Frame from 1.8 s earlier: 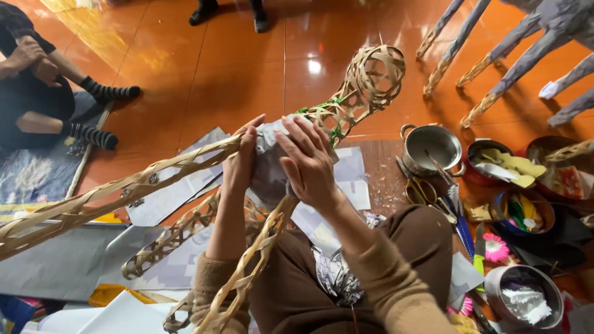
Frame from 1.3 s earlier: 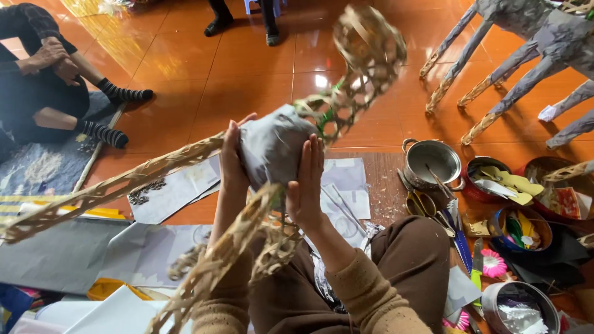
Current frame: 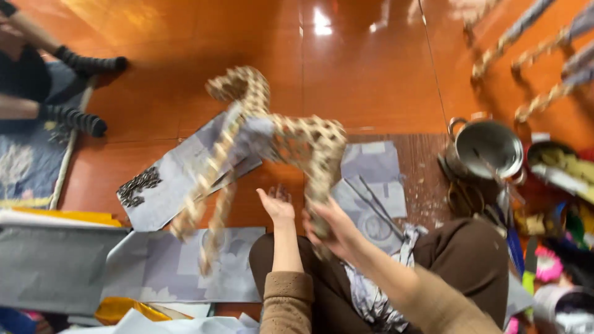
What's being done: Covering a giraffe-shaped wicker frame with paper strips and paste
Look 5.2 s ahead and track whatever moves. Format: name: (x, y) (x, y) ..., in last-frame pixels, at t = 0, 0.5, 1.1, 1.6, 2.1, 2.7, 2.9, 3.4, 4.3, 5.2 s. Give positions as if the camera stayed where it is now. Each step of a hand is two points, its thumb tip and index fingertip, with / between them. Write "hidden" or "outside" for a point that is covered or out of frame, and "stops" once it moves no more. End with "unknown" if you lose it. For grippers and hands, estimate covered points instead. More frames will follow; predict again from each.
giraffe-shaped wicker frame: (283, 139) (258, 120) stops
lilac patterned paper sheet: (365, 212) (354, 219) (372, 196) (381, 200) (365, 203) (358, 196) (358, 195) (354, 194) (347, 185) (346, 185)
thin wooden paste tongs: (497, 178) (497, 178) (497, 178) (497, 178) (497, 178) (468, 164) (463, 164) (464, 172) (335, 183) (345, 199)
left hand: (256, 190)/(271, 187) (233, 205)/(238, 198) (347, 208)/(324, 199) (357, 206)/(337, 199) (342, 215)/(334, 208) (327, 210)/(326, 201) (327, 208)/(325, 206) (327, 203)/(323, 202) (335, 213)/(333, 210) (336, 213)/(335, 213)
right hand: (316, 206)/(312, 188) (377, 221)/(389, 203) (383, 201)/(385, 199) (382, 201)/(383, 200) (412, 197)/(415, 183) (467, 183)/(469, 176) (464, 184)/(455, 182) (467, 191)/(453, 188) (355, 206)/(346, 190) (367, 230)/(360, 212)

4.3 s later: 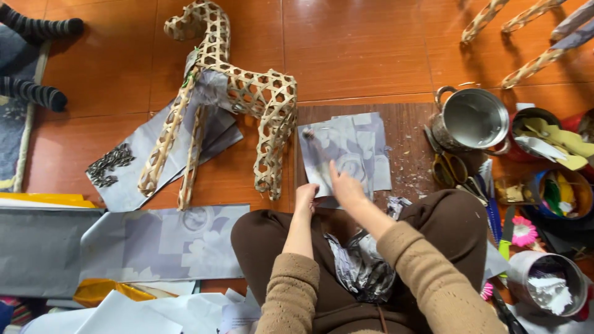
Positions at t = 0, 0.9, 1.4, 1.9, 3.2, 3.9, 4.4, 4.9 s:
lilac patterned paper sheet: (332, 157) (331, 157) (329, 158) (329, 158) (338, 164) (337, 166) (338, 150) (384, 183)
thin wooden paste tongs: (320, 155) (331, 171) (354, 194) (315, 151) (369, 161) (444, 147) (472, 141) (472, 141)
left hand: (320, 185)/(318, 182) (322, 185)/(320, 186) (320, 187)/(319, 186) (319, 187)/(316, 186) (319, 189)/(316, 187) (323, 189)/(322, 184) (336, 174)/(337, 176) (266, 137)/(247, 125)
right hand: (340, 178)/(331, 161) (352, 201)/(345, 184) (381, 224)/(377, 215) (334, 179)/(331, 164) (380, 189)/(386, 188) (444, 159)/(450, 160) (348, 199)/(343, 172) (427, 183)/(424, 176)

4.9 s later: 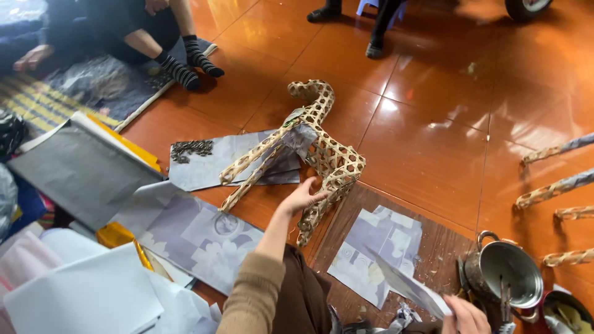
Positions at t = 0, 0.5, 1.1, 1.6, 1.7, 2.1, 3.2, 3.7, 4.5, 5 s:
giraffe-shaped wicker frame: (318, 148) (311, 170) (316, 184) (315, 184) (313, 185) (313, 187) (308, 181) stops
lilac patterned paper sheet: (408, 283) (402, 327) (360, 283) (348, 244) (349, 244) (349, 241) (352, 215) (353, 224) (350, 230) (351, 219)
left hand: (330, 193)/(315, 177) (353, 224)/(346, 219) (317, 209)/(339, 221) (330, 221)/(330, 222) (330, 217)/(330, 220) (332, 219)/(332, 222) (362, 219)/(345, 205) (355, 220)/(353, 219) (354, 222)/(353, 220) (346, 222)/(354, 229)
right hand: (450, 304)/(448, 296) outside/(447, 330) (344, 214)/(356, 222) (360, 187)/(370, 193) (361, 183)/(370, 191) (353, 194)/(360, 189) (356, 214)/(364, 216) (334, 275)/(338, 267) (359, 237)/(363, 238) (349, 234)/(348, 230)

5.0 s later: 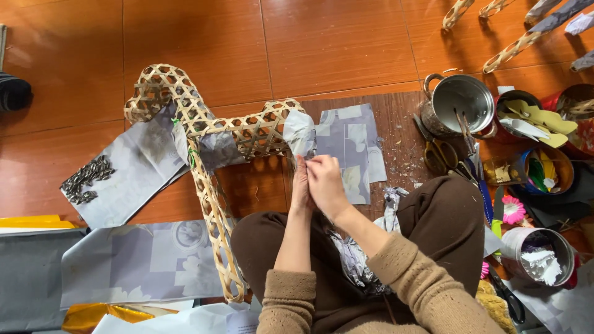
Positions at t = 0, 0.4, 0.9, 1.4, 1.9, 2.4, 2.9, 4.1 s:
giraffe-shaped wicker frame: (237, 136) (236, 134) (203, 118) (196, 119) stops
lilac patterned paper sheet: (303, 148) (307, 153) (264, 139) (256, 143) stops
lilac patterned paper sheet: (343, 160) (343, 160) (346, 162) (345, 150) (343, 156) (346, 155) (342, 153) (326, 148)
thin wooden paste tongs: (465, 133) (465, 133) (465, 133) (465, 133) (477, 124) (443, 119) (446, 112) (328, 186)
left hand: (299, 156)/(311, 156) (305, 153)/(284, 151) (267, 141)/(254, 132) (324, 186)/(305, 178) (319, 178)/(304, 173) (318, 172)/(308, 171) (327, 182)/(321, 180) (316, 169)/(319, 172)
right hand: (308, 168)/(305, 165) (328, 194)/(321, 177) (328, 196)/(332, 171) (332, 183)/(332, 159) (469, 137)/(471, 136) (440, 146)/(435, 142) (439, 143)/(436, 137) (357, 223)/(343, 202)

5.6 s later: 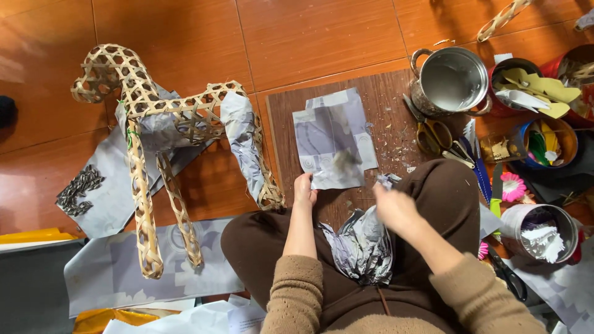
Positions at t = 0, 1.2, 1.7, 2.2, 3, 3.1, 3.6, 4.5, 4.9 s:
giraffe-shaped wicker frame: (176, 121) (176, 121) (176, 121) (176, 121) (196, 122) (197, 115) (221, 87) (279, 78) (282, 96)
lilac patterned paper sheet: (243, 142) (243, 142) (243, 142) (243, 142) (243, 142) (255, 131) (284, 79) (355, 56) (364, 71)
lilac patterned paper sheet: (329, 146) (328, 154) (329, 151) (335, 144) (447, 175) (448, 178) (445, 222) (442, 272) (410, 279)
thin wooden paste tongs: (357, 172) (347, 141) (444, 106) (461, 108) stops
left hand: (313, 175)/(314, 173) (312, 178)/(311, 178) (322, 166)/(322, 168) (336, 177)/(336, 182) (144, 263)/(150, 248) (152, 239)/(157, 230) (195, 150)/(209, 144) (339, 169)/(337, 164) (368, 212)/(372, 206)
right hand: (379, 204)/(377, 200) (361, 168)/(358, 149) (444, 118)/(465, 103) (345, 181)/(341, 173) (526, 193)/(529, 224) (534, 196)/(533, 213) (547, 221)/(537, 214) (521, 252)/(507, 242) (449, 211)/(448, 202)

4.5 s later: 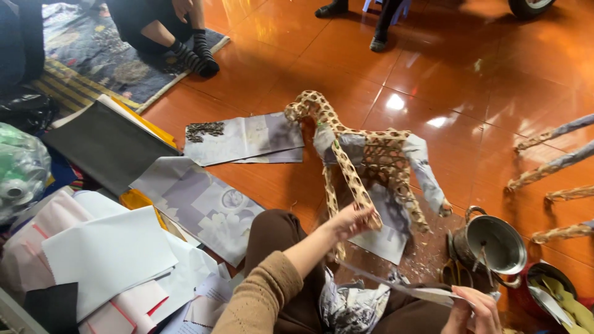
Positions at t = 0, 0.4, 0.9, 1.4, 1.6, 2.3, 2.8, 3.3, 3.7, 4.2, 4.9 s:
giraffe-shaped wicker frame: (367, 153) (360, 161) (365, 161) (360, 164) (363, 167) (363, 169) (360, 166) (359, 161) (359, 164) stops
lilac patterned paper sheet: (423, 170) (423, 179) (422, 183) (421, 187) (423, 188) (423, 191) (420, 192) (417, 186) (417, 189) (416, 189) (415, 195)
lilac patterned paper sheet: (404, 288) (376, 294) (346, 210) (335, 184) (338, 188) (336, 193) (334, 190) (331, 176) (333, 181) (337, 186) (324, 182)
left hand: (374, 207)/(373, 207) (375, 241)/(378, 246) (311, 181)/(322, 189) (321, 150)/(322, 148) (325, 154)/(324, 149) (324, 160)/(322, 146) (326, 161)/(319, 155) (328, 160)/(318, 152) (326, 159)/(315, 155) (325, 162)/(313, 164) (325, 164)/(334, 174)
right hand: (463, 295)/(457, 290) (430, 259)/(433, 255) (332, 162)/(338, 164) (319, 146)/(327, 147) (324, 146)/(329, 145) (318, 173)/(327, 161) (319, 173)/(327, 161) (330, 185)/(337, 182) (349, 215)/(330, 232) (352, 184)/(348, 180) (317, 202)/(318, 200)

